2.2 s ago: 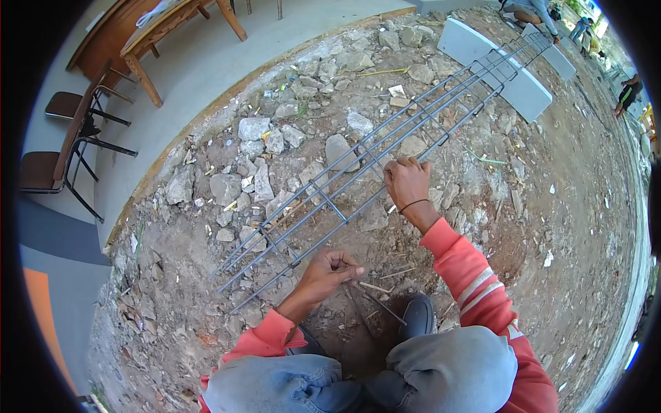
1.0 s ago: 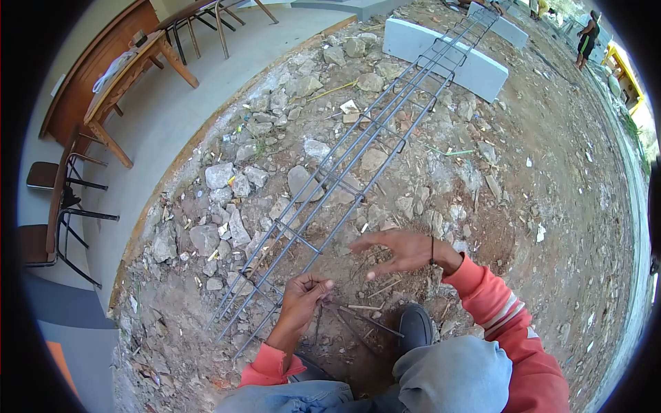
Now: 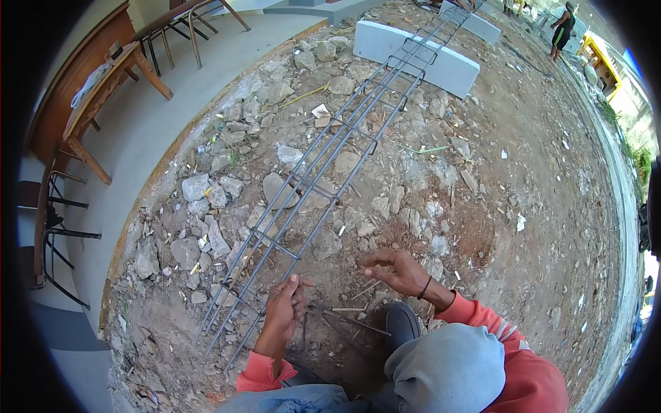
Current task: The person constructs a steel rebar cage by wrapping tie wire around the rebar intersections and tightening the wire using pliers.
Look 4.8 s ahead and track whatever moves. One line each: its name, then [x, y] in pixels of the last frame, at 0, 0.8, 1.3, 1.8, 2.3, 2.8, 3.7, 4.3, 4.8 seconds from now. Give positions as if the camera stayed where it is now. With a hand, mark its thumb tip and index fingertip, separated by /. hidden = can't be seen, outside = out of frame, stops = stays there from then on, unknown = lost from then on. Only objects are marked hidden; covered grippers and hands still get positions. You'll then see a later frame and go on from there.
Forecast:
long steel rebar cage: [336, 145] [332, 145] [340, 145] [347, 146] [349, 151] [349, 141] [302, 191] [290, 203] [302, 195]
thin dark tie wire: [305, 292] hidden hidden hidden hidden hidden [331, 307] [322, 277] [304, 265]
left hand: [290, 274]/[307, 283] [318, 329]/[331, 338] [315, 325]/[327, 335] unknown
right hand: [366, 273]/[363, 266] [403, 96]/[402, 92] [396, 99]/[396, 97] [422, 70]/[422, 65] [419, 70]/[419, 69] [394, 99]/[393, 96] [349, 308]/[342, 306] [324, 274]/[322, 275] [308, 264]/[308, 265]

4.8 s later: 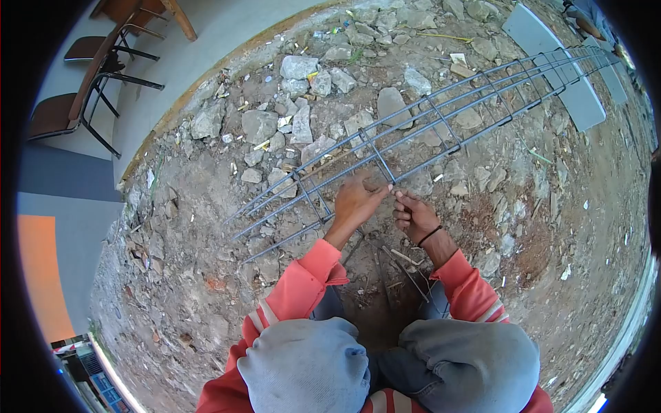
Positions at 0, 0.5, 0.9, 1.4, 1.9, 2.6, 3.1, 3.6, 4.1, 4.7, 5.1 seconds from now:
long steel rebar cage: [432, 124] [436, 124] [433, 125] [430, 126] [441, 128] [441, 131] [443, 131] [445, 124] stops
thin dark tie wire: [395, 192] [397, 187] [400, 194] [396, 180] [397, 184] [473, 279] [477, 176] [474, 204] [469, 196] [469, 170] [438, 132]
left hand: [386, 186]/[370, 177] [396, 183]/[388, 182] [394, 181]/[386, 182] [394, 185]/[389, 184] [404, 193]/[395, 186] [402, 191]/[390, 184] [403, 193]/[393, 185] [454, 218]/[438, 181] [459, 235]/[458, 220] [455, 194]/[458, 183] [420, 163]/[423, 149]
right hand: [398, 194]/[397, 194] [398, 191]/[398, 192] [402, 208]/[404, 209] [405, 174]/[409, 170] [402, 177]/[403, 167] [479, 295]/[478, 271] [479, 177]/[490, 196] [478, 221]/[489, 233] [466, 196]/[475, 186] [488, 148]/[489, 151] [465, 117]/[458, 115]

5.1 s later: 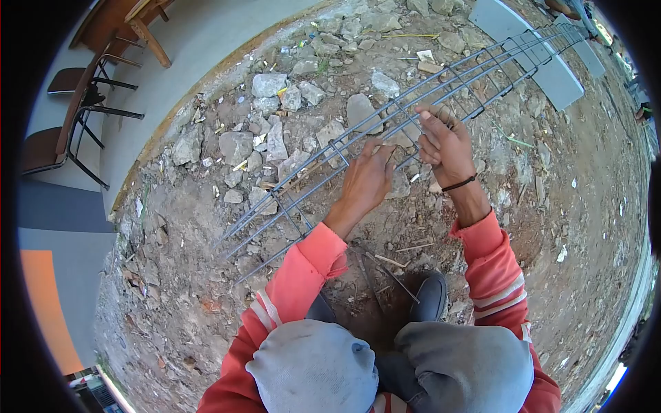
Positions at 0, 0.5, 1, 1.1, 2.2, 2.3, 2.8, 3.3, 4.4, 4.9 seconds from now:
long steel rebar cage: [408, 122] [452, 100] [454, 97] [453, 99] [402, 124] [403, 126] [405, 126] [408, 128] stops
thin dark tie wire: [403, 132] [389, 147] [379, 137] [374, 138] [381, 152] [383, 155] [388, 185] [384, 191] [410, 175] [415, 173]
left hand: [389, 166]/[391, 151] [385, 154]/[387, 156] [358, 193]/[341, 179] [366, 201]/[349, 188] [375, 190]/[360, 190] [375, 190]/[360, 190] [375, 191]/[360, 190] [376, 193]/[363, 192] stops
right hand: [426, 113]/[419, 112] [391, 152]/[400, 147] [373, 137]/[380, 135] [369, 138]/[376, 135] [380, 159]/[391, 148] [380, 155]/[391, 140] [392, 199]/[385, 170] [384, 197]/[386, 187] [408, 171]/[411, 166] [428, 168]/[428, 154]

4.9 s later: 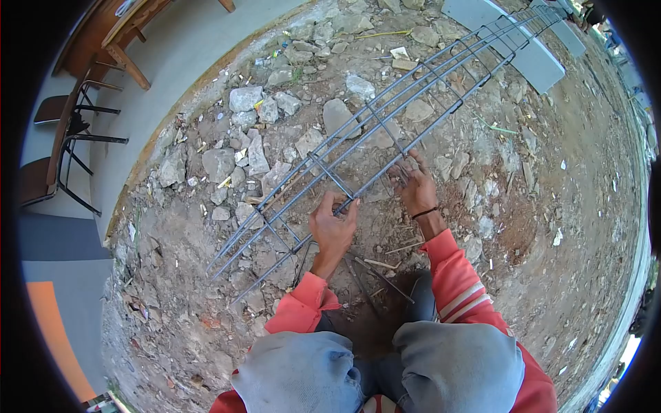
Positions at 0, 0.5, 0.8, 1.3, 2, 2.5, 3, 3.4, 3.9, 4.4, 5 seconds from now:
thin dark tie wire: [396, 173] [405, 167] [396, 174] [396, 176] [394, 159] [401, 163] [411, 157] [414, 158] [415, 158] [412, 158] [410, 176]
right hand: [409, 167]/[407, 153] [411, 153]/[409, 145] [419, 166]/[418, 164] [411, 164]/[410, 163] [396, 163]/[397, 143] [401, 161]/[398, 153] [412, 149]/[411, 143] [413, 149]/[411, 142] [415, 150]/[412, 143] [413, 150]/[411, 145] [416, 168]/[424, 166]

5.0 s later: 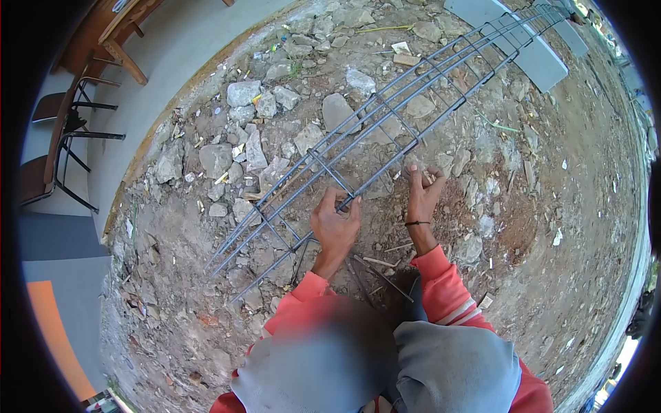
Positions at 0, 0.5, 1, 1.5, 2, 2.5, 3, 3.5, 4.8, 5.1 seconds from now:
thin dark tie wire: [411, 173] [397, 169] [399, 222] [361, 199] [359, 212] [351, 220] [373, 197] [356, 198] [363, 210] [366, 213]
left hand: [357, 197]/[346, 198] [358, 200]/[346, 200] [355, 198]/[344, 195] [354, 197]/[344, 195] [348, 201]/[351, 196] [345, 208]/[351, 195] [362, 208]/[352, 202] [341, 169]/[341, 180] [350, 178]/[355, 185] [351, 177]/[355, 184]
right hand: [417, 166]/[425, 163] [403, 159]/[400, 153] [403, 225]/[400, 222] [365, 207]/[362, 192] [363, 219]/[366, 218] [357, 235]/[349, 230] [386, 190]/[387, 196] [367, 204]/[383, 188] [367, 200]/[363, 209] [370, 203]/[362, 210]

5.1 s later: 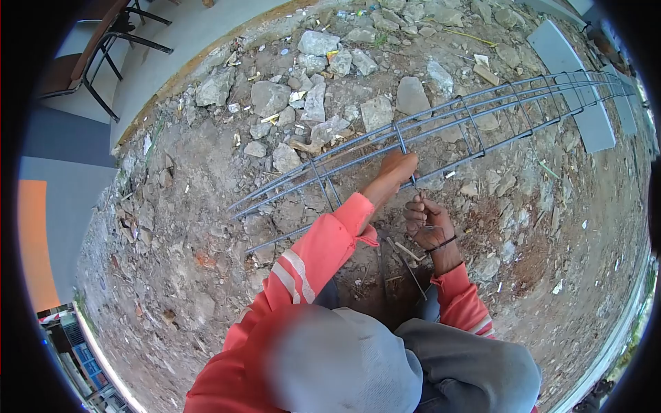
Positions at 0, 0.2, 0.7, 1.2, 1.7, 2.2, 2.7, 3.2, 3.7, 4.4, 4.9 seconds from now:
long steel pliers: [385, 267] [385, 267] [385, 267] [387, 261] [451, 216] [437, 203] [435, 206] [421, 239] [424, 229] [431, 218] [433, 218]
thin dark tie wire: [419, 200] [415, 199] [412, 198] [412, 198] [412, 198] [410, 191] stops
left hand: [411, 161]/[411, 168] [409, 157]/[410, 162] [411, 148]/[411, 154] [401, 148]/[403, 151] [406, 145]/[406, 152] [402, 145]/[404, 151] [400, 147]/[400, 152] [404, 156]/[406, 161] [405, 152]/[406, 156] stops
right hand: [425, 191]/[417, 196] [418, 206]/[405, 213] [397, 262]/[405, 241] [387, 273]/[391, 271] [460, 244]/[456, 231] [455, 224]/[455, 217] [452, 226]/[452, 217] [416, 255]/[409, 251] [418, 256]/[424, 241] [438, 242]/[443, 240] [432, 235]/[441, 234]

